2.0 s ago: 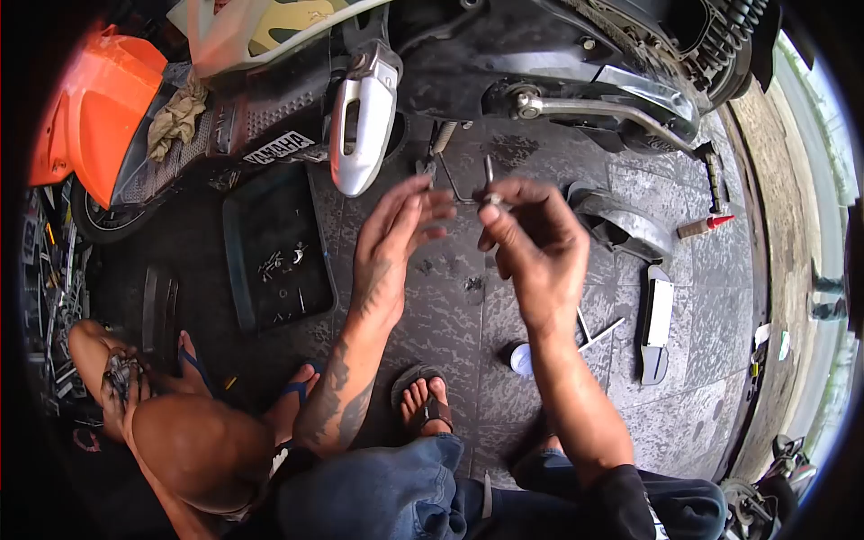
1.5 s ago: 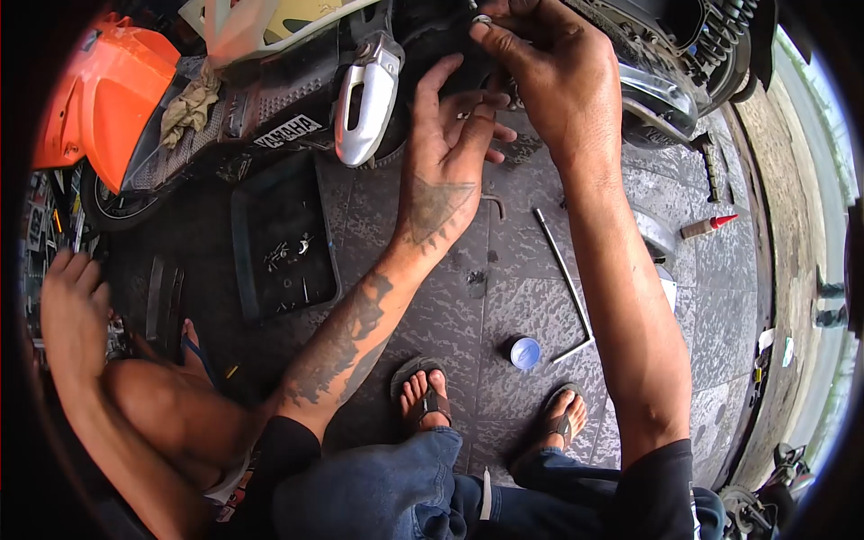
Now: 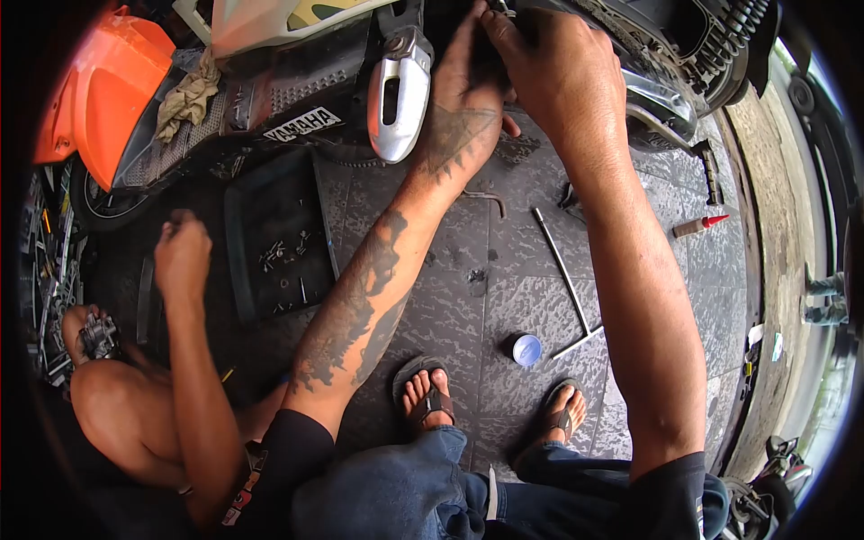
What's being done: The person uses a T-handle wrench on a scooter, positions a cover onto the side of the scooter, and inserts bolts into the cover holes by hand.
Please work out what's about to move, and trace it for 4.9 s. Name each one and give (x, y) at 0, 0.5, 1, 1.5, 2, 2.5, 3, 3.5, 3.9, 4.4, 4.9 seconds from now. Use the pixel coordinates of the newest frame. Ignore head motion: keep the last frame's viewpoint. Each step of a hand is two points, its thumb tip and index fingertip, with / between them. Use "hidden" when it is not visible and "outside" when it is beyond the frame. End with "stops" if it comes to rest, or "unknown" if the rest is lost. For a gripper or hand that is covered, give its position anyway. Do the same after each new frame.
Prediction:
left hand: (497, 36)/(483, 6) (507, 54)/(467, 3) (517, 102)/(451, 31) (476, 127)/(487, 128) (472, 116)/(479, 109) (473, 117)/(494, 122) (451, 165)/(476, 168) (476, 80)/(499, 83) (483, 82)/(494, 74) (492, 92)/(501, 83) (503, 101)/(499, 92)
right hand: (511, 8)/(527, 30) outside/(522, 23) (494, 5)/(535, 33) outside/(517, 37) outside/(514, 35) outside/(531, 29) (495, 5)/(522, 52) (498, 15)/(524, 37) (498, 15)/(532, 25) (470, 13)/(505, 7) (490, 24)/(488, 1)

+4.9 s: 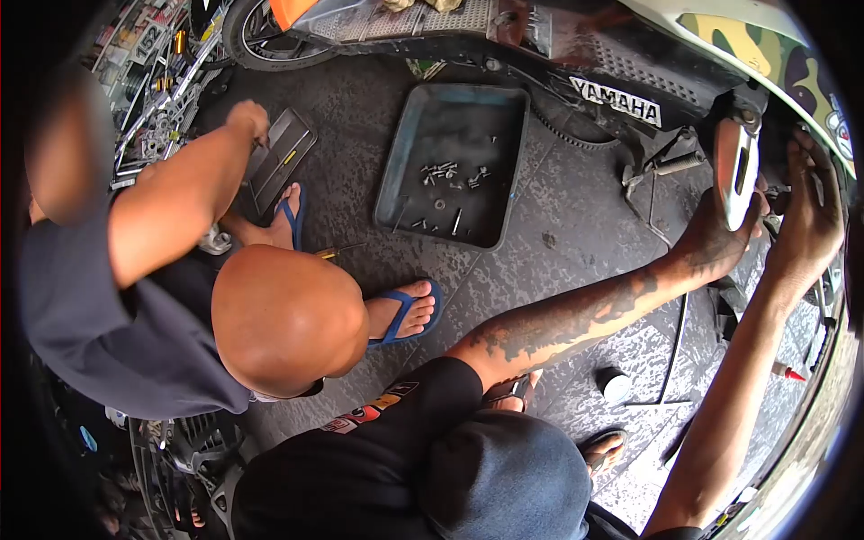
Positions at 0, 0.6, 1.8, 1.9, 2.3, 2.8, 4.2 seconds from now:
long steel bolt with washer: hidden hidden (809, 147) (812, 171) hidden hidden (796, 208)
left hand: (760, 201)/(760, 190) (761, 198)/(759, 200) (750, 197)/(749, 191) (753, 197)/(751, 192) (725, 169)/(696, 144) (724, 167)/(701, 150) (734, 164)/(689, 135)
right hand: (793, 148)/(798, 128) (793, 149)/(799, 135) (796, 172)/(805, 161) (806, 184)/(815, 184) (844, 274)/(847, 258) (828, 232)/(842, 223) (791, 219)/(801, 212)

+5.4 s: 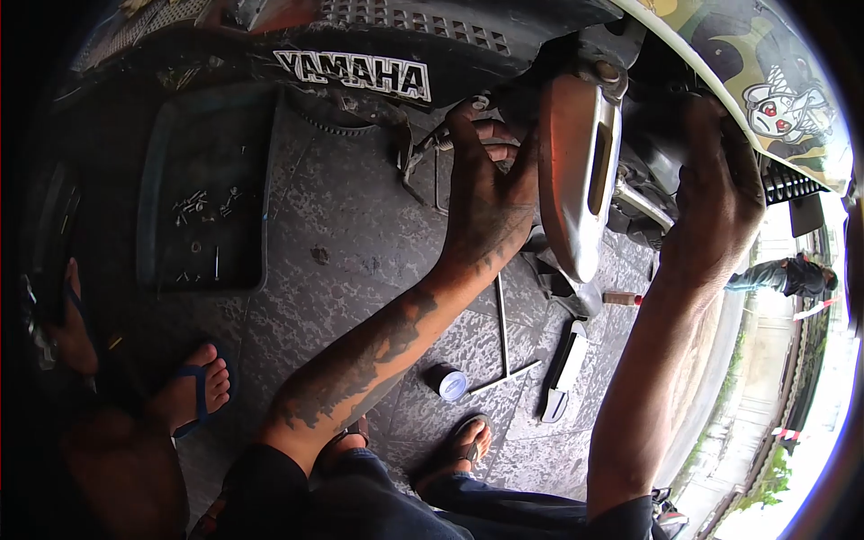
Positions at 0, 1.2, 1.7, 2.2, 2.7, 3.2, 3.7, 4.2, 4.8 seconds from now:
left hand: (545, 138)/(491, 111) (540, 140)/(494, 110) (540, 139)/(499, 97) (538, 147)/(499, 105) (541, 143)/(499, 115) (530, 144)/(501, 121) (524, 150)/(498, 122) (529, 147)/(498, 120) (456, 167)/(427, 154)
right hand: (699, 107)/(706, 101) (688, 162)/(691, 141) (577, 238)/(566, 240) (552, 160)/(520, 154) (545, 159)/(529, 162) (532, 155)/(523, 169) (561, 169)/(520, 161) (533, 168)/(519, 165) (550, 164)/(515, 154)

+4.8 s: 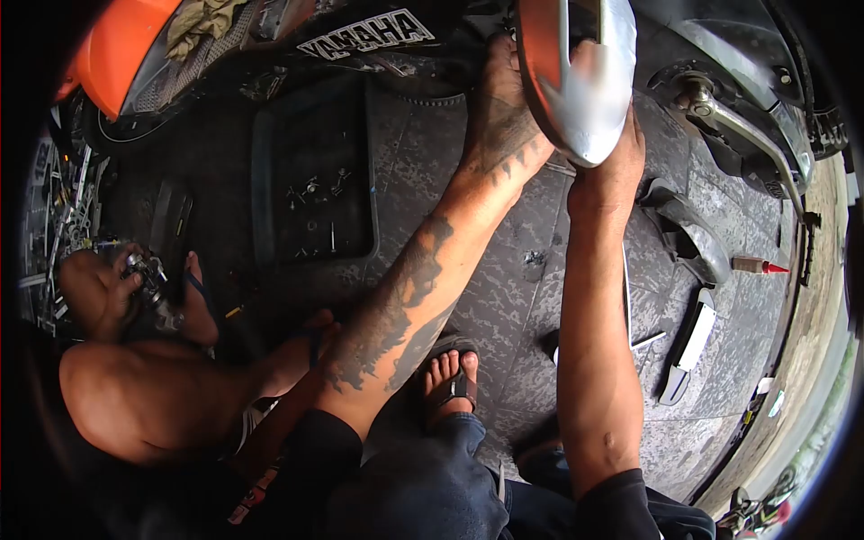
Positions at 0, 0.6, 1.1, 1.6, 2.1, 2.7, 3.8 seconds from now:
slim steel bolt: hidden hidden hidden hidden (593, 139) (739, 14) hidden
left hand: (526, 111)/(504, 105) (319, 194)/(320, 180) (599, 48)/(577, 57) (591, 55)/(571, 67) (596, 54)/(575, 73) (589, 48)/(587, 84) (594, 66)/(587, 82)
right hand: (631, 93)/(590, 88) (433, 245)/(435, 225) (427, 275)/(423, 261) (460, 295)/(449, 278) (601, 155)/(607, 134) (748, 26)/(748, 25) unknown

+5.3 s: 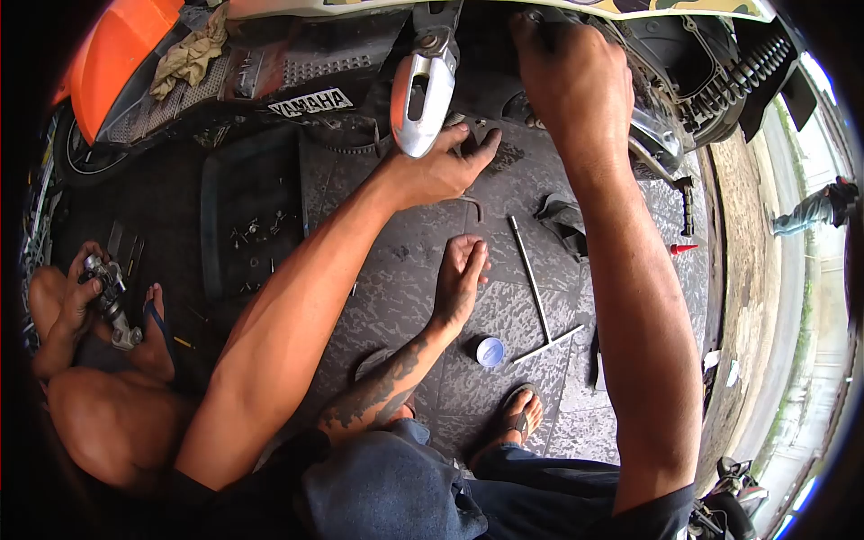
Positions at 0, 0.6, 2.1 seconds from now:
left hand: (487, 245)/(491, 233) (479, 270)/(485, 271) (427, 249)/(433, 249)
right hand: (534, 16)/(549, 47) (535, 22)/(550, 57) (491, 201)/(487, 184)

